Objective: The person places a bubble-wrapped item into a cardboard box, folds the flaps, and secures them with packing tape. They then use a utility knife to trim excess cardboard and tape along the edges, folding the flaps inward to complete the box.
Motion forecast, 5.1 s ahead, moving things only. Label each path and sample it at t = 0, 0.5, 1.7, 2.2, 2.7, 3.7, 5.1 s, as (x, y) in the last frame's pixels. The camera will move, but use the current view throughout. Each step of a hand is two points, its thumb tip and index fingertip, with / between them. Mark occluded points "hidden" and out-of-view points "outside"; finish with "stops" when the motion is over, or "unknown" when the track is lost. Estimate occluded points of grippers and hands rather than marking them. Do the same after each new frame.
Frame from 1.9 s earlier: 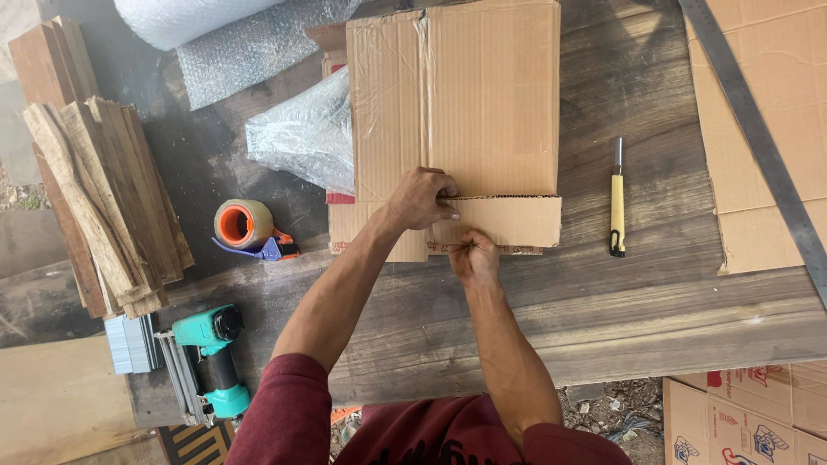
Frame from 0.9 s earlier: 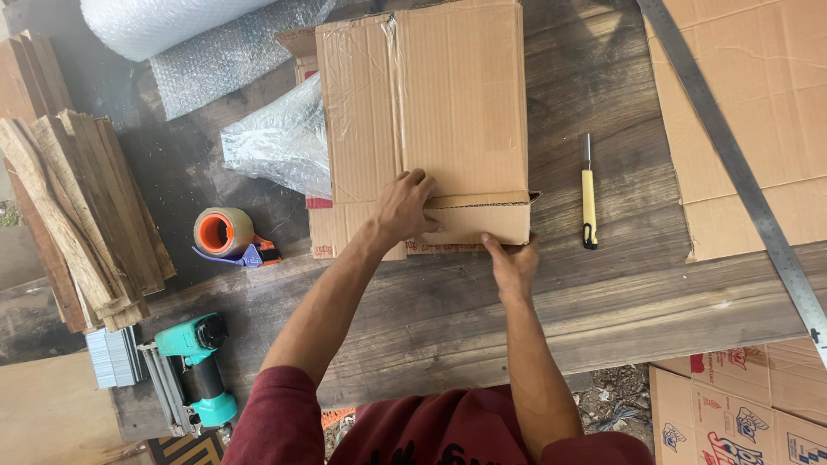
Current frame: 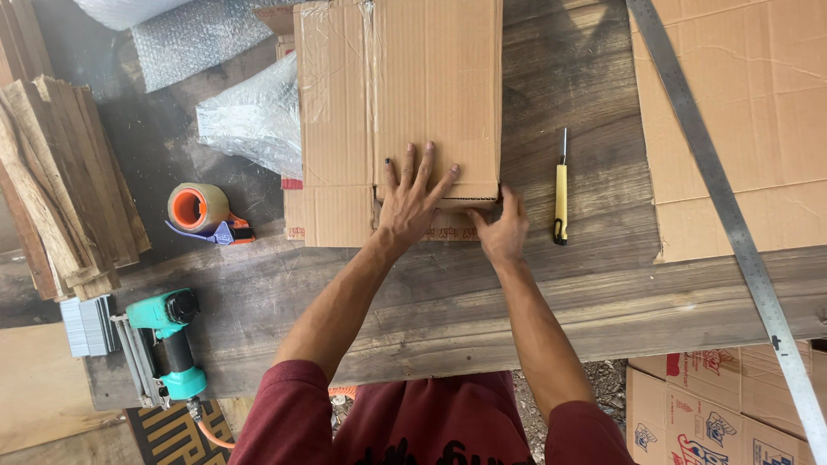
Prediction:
brown cardboard box: (401, 111) (400, 113) (402, 109) (399, 106) (402, 102) (388, 90) (383, 89)
left hand: (435, 215)/(456, 168) (422, 225)/(430, 179) (381, 204)/(397, 160) (376, 200)/(353, 156) (342, 212)/(342, 190) (354, 226)/(298, 196) (360, 243)/(349, 172)
right hand: (469, 210)/(499, 185) (469, 216)/(476, 185) (441, 221)/(421, 180) (438, 226)/(422, 179) (407, 227)/(375, 179) (400, 207)/(389, 166) (389, 212)/(385, 170)

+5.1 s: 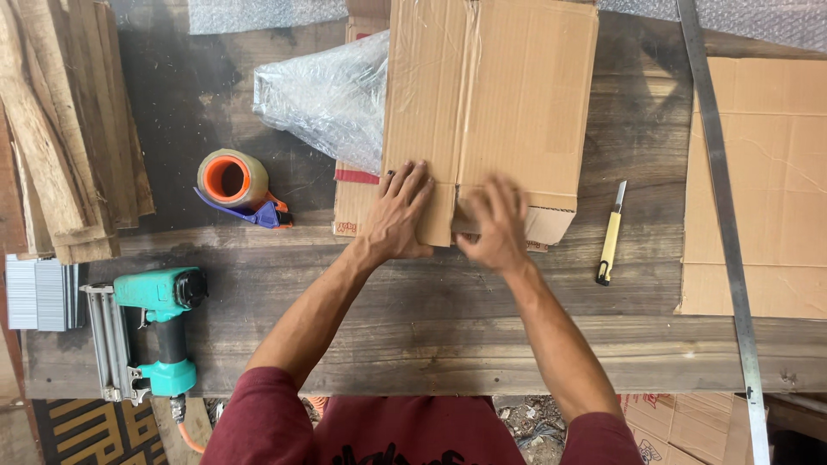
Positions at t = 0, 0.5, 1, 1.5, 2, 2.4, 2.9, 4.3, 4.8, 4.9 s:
left hand: (426, 257)/(431, 183) (436, 240)/(433, 194) (438, 240)/(431, 191) (445, 218)/(426, 178) (404, 217)/(399, 204) (405, 220)/(400, 204) (412, 221)/(409, 198) (396, 205)/(354, 160) (429, 207)/(431, 196) (432, 206)/(435, 193)
right hand: (455, 230)/(466, 189) (446, 187)/(443, 182) (448, 181)/(444, 186) (451, 183)/(445, 190) (422, 226)/(421, 191) (410, 237)/(409, 188) (412, 229)/(410, 185) (437, 227)/(450, 212) (426, 220)/(436, 196) (425, 221)/(436, 199)

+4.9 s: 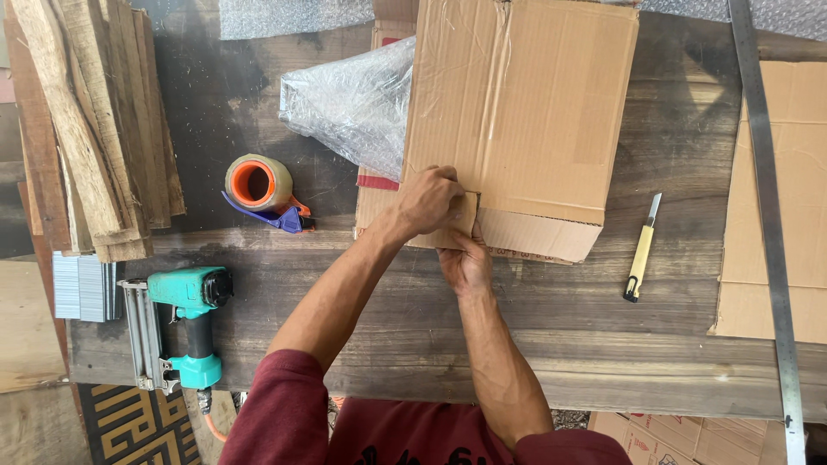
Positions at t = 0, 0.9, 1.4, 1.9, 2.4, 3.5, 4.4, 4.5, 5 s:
left hand: (459, 213)/(462, 200) (455, 209)/(459, 196) (434, 212)/(441, 195) (436, 208)/(441, 192) (438, 200)/(441, 190) (427, 195)/(426, 189) (430, 214)/(434, 192) (438, 211)/(447, 189) (463, 214)/(476, 178)
right hand: (452, 229)/(464, 207) (462, 213)/(464, 204) (454, 230)/(458, 207) (437, 220)/(447, 196) (454, 220)/(448, 199) (454, 230)/(447, 198) (422, 268)/(422, 272) (432, 280)/(441, 264) (516, 233)/(535, 187)

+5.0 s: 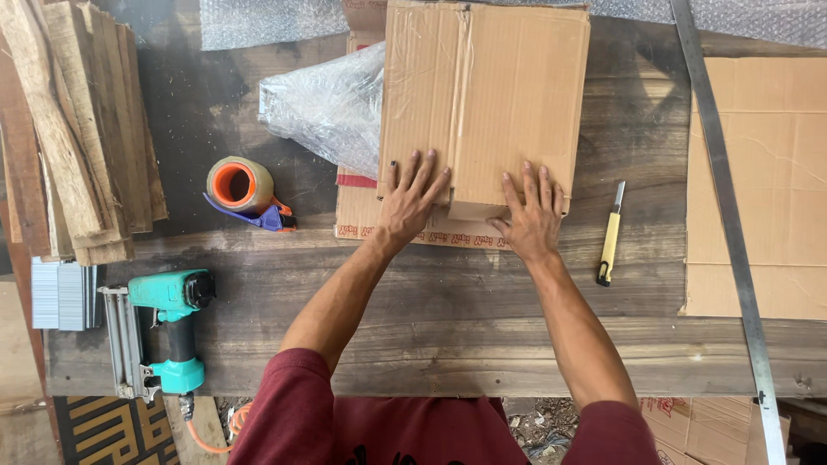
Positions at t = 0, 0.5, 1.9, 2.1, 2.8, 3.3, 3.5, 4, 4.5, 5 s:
left hand: (438, 205)/(449, 170) (457, 209)/(474, 168) (456, 209)/(475, 176) (461, 215)/(472, 177) (434, 225)/(434, 222) (435, 223)/(436, 219) (435, 223)/(436, 221) (430, 219)/(435, 220) (387, 220)/(391, 214) (385, 224)/(387, 216)
right hand: (490, 222)/(503, 176) (496, 215)/(498, 178) (496, 245)/(495, 231) (493, 246)/(488, 229) (499, 235)/(494, 222) (508, 222)/(494, 220) (509, 227)/(497, 221) (513, 221)/(500, 222) (503, 234)/(492, 225) (402, 223)/(397, 210)

